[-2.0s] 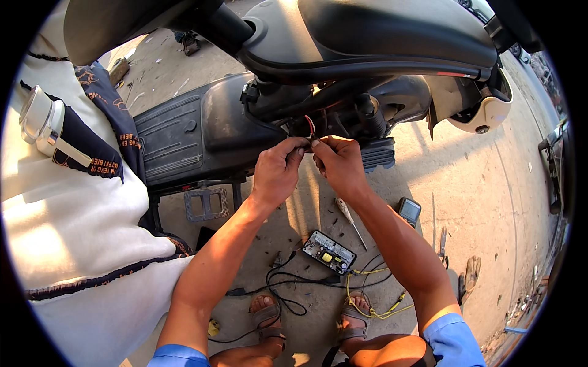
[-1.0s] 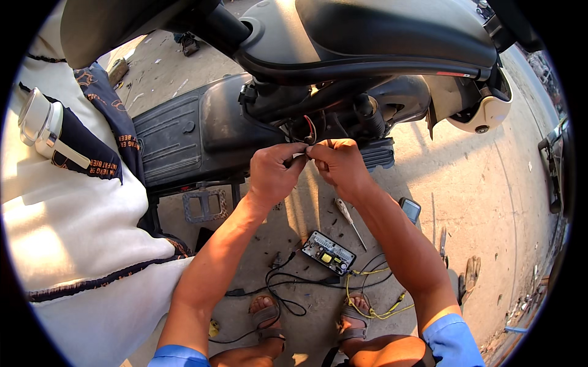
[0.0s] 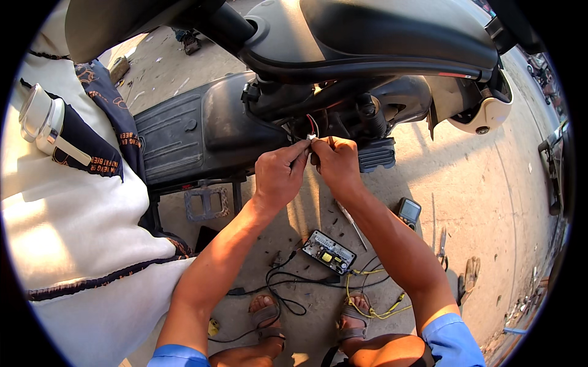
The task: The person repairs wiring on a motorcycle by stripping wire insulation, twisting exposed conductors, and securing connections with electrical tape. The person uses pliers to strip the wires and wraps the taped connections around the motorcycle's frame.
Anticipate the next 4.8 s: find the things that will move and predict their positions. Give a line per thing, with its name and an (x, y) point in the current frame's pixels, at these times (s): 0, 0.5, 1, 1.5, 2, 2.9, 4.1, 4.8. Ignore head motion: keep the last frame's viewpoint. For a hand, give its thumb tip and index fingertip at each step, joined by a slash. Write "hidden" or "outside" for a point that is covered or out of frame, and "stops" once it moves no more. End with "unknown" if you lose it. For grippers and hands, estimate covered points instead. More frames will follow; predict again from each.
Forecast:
left hand: (303, 151)/(306, 140) (304, 148)/(306, 141) (303, 153)/(304, 145) (302, 147)/(304, 144) (301, 144)/(300, 137) (307, 154)/(303, 145) (297, 141)/(296, 142) (291, 156)/(290, 148)
right hand: (313, 142)/(311, 154) (314, 147)/(315, 150) (312, 147)/(315, 157) (312, 139)/(312, 147) (314, 142)/(314, 153) (309, 135)/(308, 142) (321, 146)/(319, 156) (306, 142)/(312, 148)

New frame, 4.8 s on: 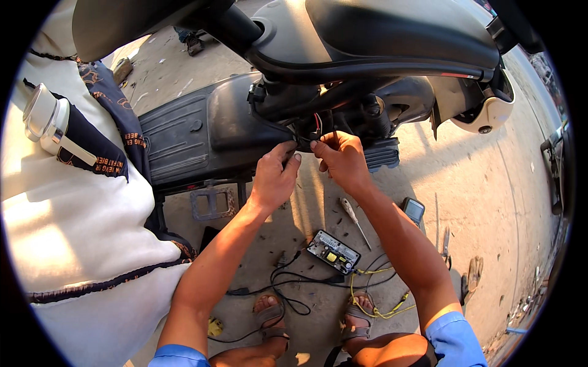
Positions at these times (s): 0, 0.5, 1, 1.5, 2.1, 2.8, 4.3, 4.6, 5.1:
black charger plug with cable: (334, 279) (334, 279) (334, 279) (334, 279) (334, 279) (332, 279) (336, 233) (324, 225) (330, 202)
left hand: (297, 156)/(296, 149) (299, 141)/(302, 143) (301, 139)/(300, 143) (286, 143)/(287, 145) (273, 246)/(268, 246) (266, 274)/(261, 270) (245, 244)/(249, 245) (259, 251)/(244, 222) (229, 226)/(241, 238)
right hand: (312, 142)/(318, 148) (317, 140)/(321, 145) (314, 147)/(319, 145) (327, 164)/(330, 163) (352, 240)/(354, 239) (335, 279)/(337, 279) (342, 213)/(337, 225) (331, 203)/(317, 206) (359, 170)/(337, 176)

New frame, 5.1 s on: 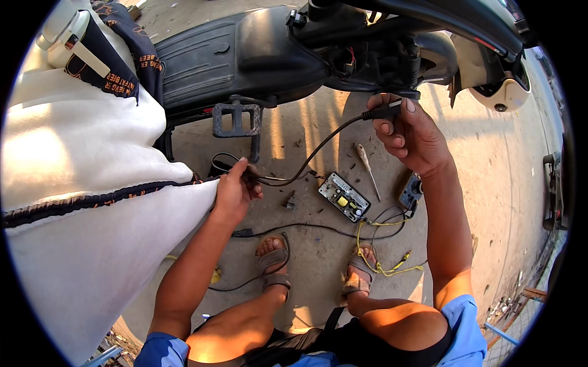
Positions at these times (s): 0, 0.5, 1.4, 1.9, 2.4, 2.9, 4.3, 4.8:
black charger plug with cable: (383, 111) (391, 70) (277, 53) (237, 32) (273, 12) (260, 7) (278, 30) (277, 30)
black charging socket: (297, 18) (297, 18) (297, 18) (297, 18) (294, 22) hidden (291, 32) (290, 32)
left hand: (243, 156)/(253, 170) (242, 158)/(247, 161) (282, 80)/(274, 61) (244, 49)/(236, 35) (283, 24)/(283, 21) (280, 24)/(281, 18) (281, 42)/(273, 41) (280, 43)/(275, 35)
right hand: (399, 98)/(374, 102) (392, 60)/(372, 84) (273, 70)/(276, 80) (293, 57)/(292, 53) (302, 34)/(299, 11) (293, 26)/(298, 17) stops

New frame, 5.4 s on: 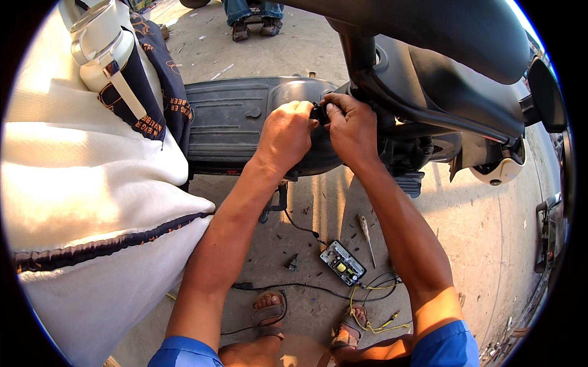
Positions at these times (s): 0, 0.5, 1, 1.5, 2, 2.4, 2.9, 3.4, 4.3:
black charger plug with cable: (314, 113) (313, 115) (314, 116) (315, 115) (313, 114) (308, 114) (309, 115) (302, 118) (308, 119)
left hand: (311, 122)/(309, 109) (308, 125)/(311, 110) (308, 126)/(306, 116) (311, 124)/(307, 118) (306, 124)/(309, 110) (299, 124)/(300, 109) (303, 123)/(306, 108) (301, 126)/(304, 113) (304, 129)/(305, 110)
right hand: (329, 105)/(325, 99) (330, 115)/(325, 98) (330, 114)/(322, 99) (328, 114)/(321, 98) (328, 113)/(322, 98) (333, 109)/(327, 94) (339, 113)/(329, 99) (339, 113)/(328, 101) (334, 113)/(326, 100)

